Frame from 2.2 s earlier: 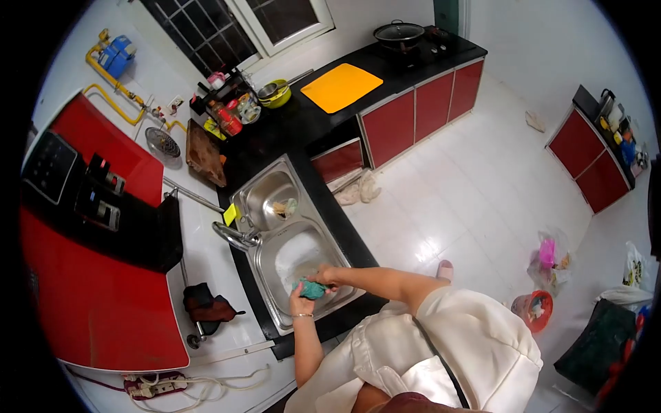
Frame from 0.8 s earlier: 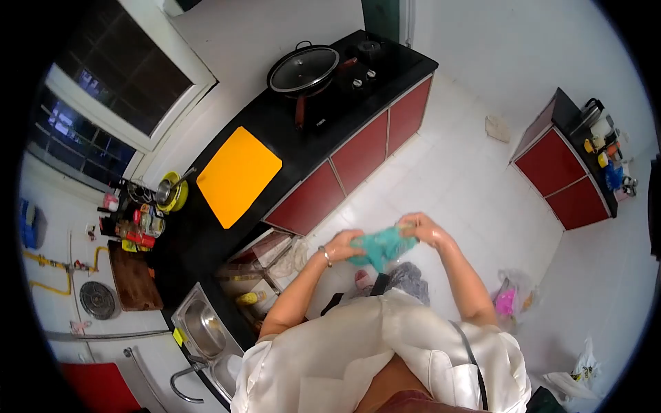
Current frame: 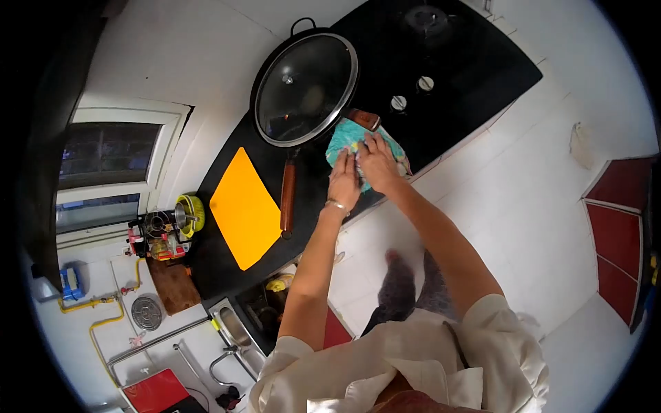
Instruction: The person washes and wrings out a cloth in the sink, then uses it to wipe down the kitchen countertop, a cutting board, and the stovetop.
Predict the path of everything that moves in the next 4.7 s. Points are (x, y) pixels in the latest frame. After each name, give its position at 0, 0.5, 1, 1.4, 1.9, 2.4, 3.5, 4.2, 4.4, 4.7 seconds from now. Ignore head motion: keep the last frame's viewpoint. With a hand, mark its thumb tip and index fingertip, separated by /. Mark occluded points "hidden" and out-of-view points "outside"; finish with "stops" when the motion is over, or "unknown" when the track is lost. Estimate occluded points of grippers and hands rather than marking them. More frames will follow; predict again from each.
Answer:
teal cleaning cloth: (364, 148) (353, 145) (292, 160) (328, 201) (394, 156) (379, 205) (491, 83) (369, 171) (431, 129) (529, 68)
left hand: (356, 175)/(353, 153) (345, 170)/(335, 146) (295, 182)/(285, 165) (328, 227)/(314, 212) (369, 167)/(369, 159) (373, 244)/(369, 235) (479, 125)/(478, 96) (393, 210)/(375, 187) (446, 173)/(430, 144) (526, 101)/(525, 76)
right hand: (363, 156)/(363, 136) (337, 154)/(342, 136) (280, 171)/(280, 158) (315, 224)/(310, 213) (370, 156)/(369, 141) (365, 233)/(362, 225) (480, 105)/(480, 83) (372, 197)/(364, 184) (437, 155)/(427, 143) (532, 85)/(527, 70)

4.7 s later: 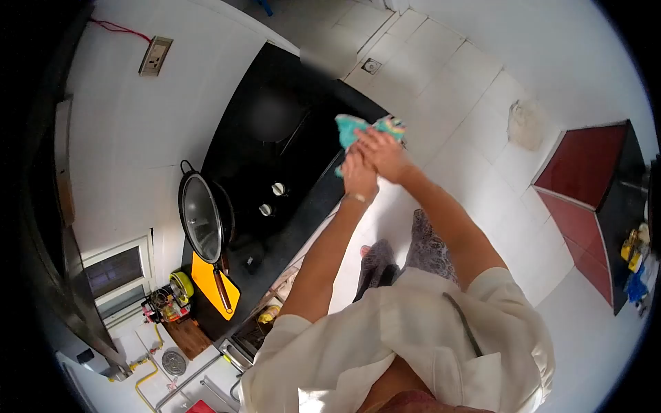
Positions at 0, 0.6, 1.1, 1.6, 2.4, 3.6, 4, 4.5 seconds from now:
teal cleaning cloth: (367, 132) (323, 127) (296, 151) (358, 89) (295, 216) (319, 79) (289, 64) (226, 65)
left hand: (370, 172)/(363, 145) (317, 174)/(307, 152) (325, 171)/(304, 163) (379, 104)/(370, 97) (314, 221)/(306, 222) (345, 72)/(331, 77) (313, 57)/(298, 61) (229, 68)/(222, 68)
right hand: (368, 157)/(358, 143) (308, 153)/(305, 134) (307, 170)/(294, 166) (376, 100)/(361, 91) (307, 222)/(300, 224) (331, 76)/(328, 79) (295, 56)/(293, 60) (223, 67)/(219, 70)

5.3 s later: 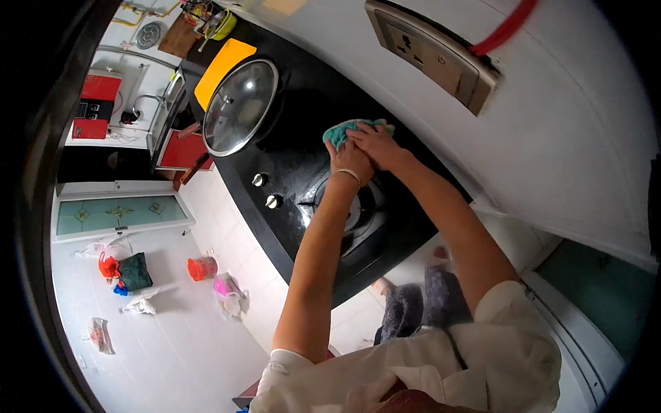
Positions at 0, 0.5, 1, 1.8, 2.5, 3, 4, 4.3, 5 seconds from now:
teal cleaning cloth: (354, 132) (351, 131) (406, 184) (328, 275) (397, 233) (372, 237) (313, 227) (307, 234) (312, 232)
left hand: (366, 162)/(362, 148) (363, 164)/(358, 144) (407, 233)/(409, 204) (331, 310)/(327, 290) (398, 259)/(404, 243) (364, 264)/(359, 246) (301, 253)/(296, 232) (305, 260)/(300, 236) (302, 251)/(300, 228)
right hand: (367, 159)/(350, 140) (364, 159)/(348, 138) (412, 224)/(406, 197) (325, 301)/(320, 287) (403, 243)/(403, 230) (356, 255)/(354, 237) (295, 243)/(292, 224) (298, 248)/(296, 230) (295, 241)/(296, 221)

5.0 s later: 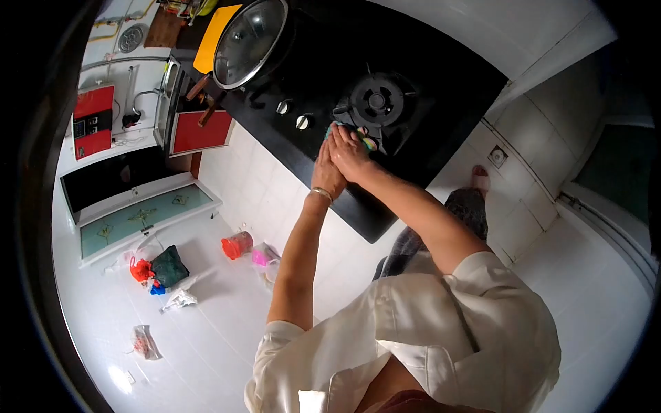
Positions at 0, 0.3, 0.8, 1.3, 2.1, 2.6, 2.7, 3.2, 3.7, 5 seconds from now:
teal cleaning cloth: (353, 137) (371, 171) (326, 131) (348, 158) (364, 173) (335, 145) (359, 166) (336, 138) (318, 148) (292, 76)
left hand: (347, 159)/(339, 134) (372, 201)/(372, 174) (332, 154)/(325, 130) (347, 187)/(344, 168) (358, 193)/(355, 172) (345, 169)/(340, 149) (368, 193)/(365, 172) (343, 162)/(336, 138) (316, 165)/(310, 157) (307, 87)/(292, 81)
right hand: (336, 153)/(333, 132) (372, 192)/(369, 168) (322, 146)/(319, 124) (346, 175)/(334, 160) (374, 196)/(363, 175) (350, 171)/(342, 152) (375, 194)/(366, 175) (344, 164)/(337, 143) (321, 169)/(313, 156) (303, 82)/(296, 81)

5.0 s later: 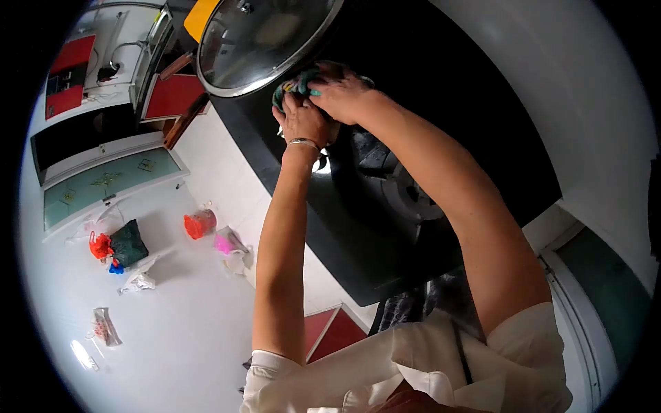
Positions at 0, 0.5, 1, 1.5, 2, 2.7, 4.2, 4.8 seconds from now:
teal cleaning cloth: (310, 87) (377, 42) (358, 120) (396, 31) outside outside (533, 170) (485, 218)
left hand: (328, 109)/(308, 93) (389, 74)/(371, 44) (343, 165)/(343, 157) (385, 50)/(380, 31) (397, 37)/(375, 11) outside (528, 265)/(538, 231) (464, 303)/(472, 278)
right hand: (326, 105)/(314, 96) (405, 62)/(387, 52) (353, 153)/(344, 142) (391, 56)/(385, 24) (366, 11)/(356, 0) outside (535, 215)/(539, 194) (470, 251)/(469, 244)

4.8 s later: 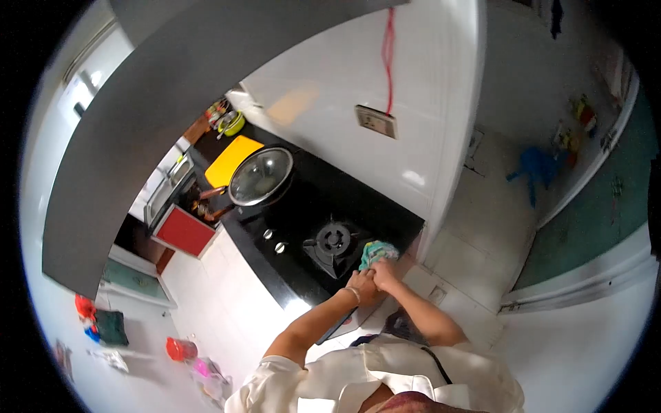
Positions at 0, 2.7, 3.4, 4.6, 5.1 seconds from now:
teal cleaning cloth: (378, 255) (320, 266) (373, 249) (425, 126) (382, 173)
left hand: (378, 298)/(377, 281) outside (373, 262)/(375, 251) (413, 150)/(414, 136) (377, 175)/(375, 168)

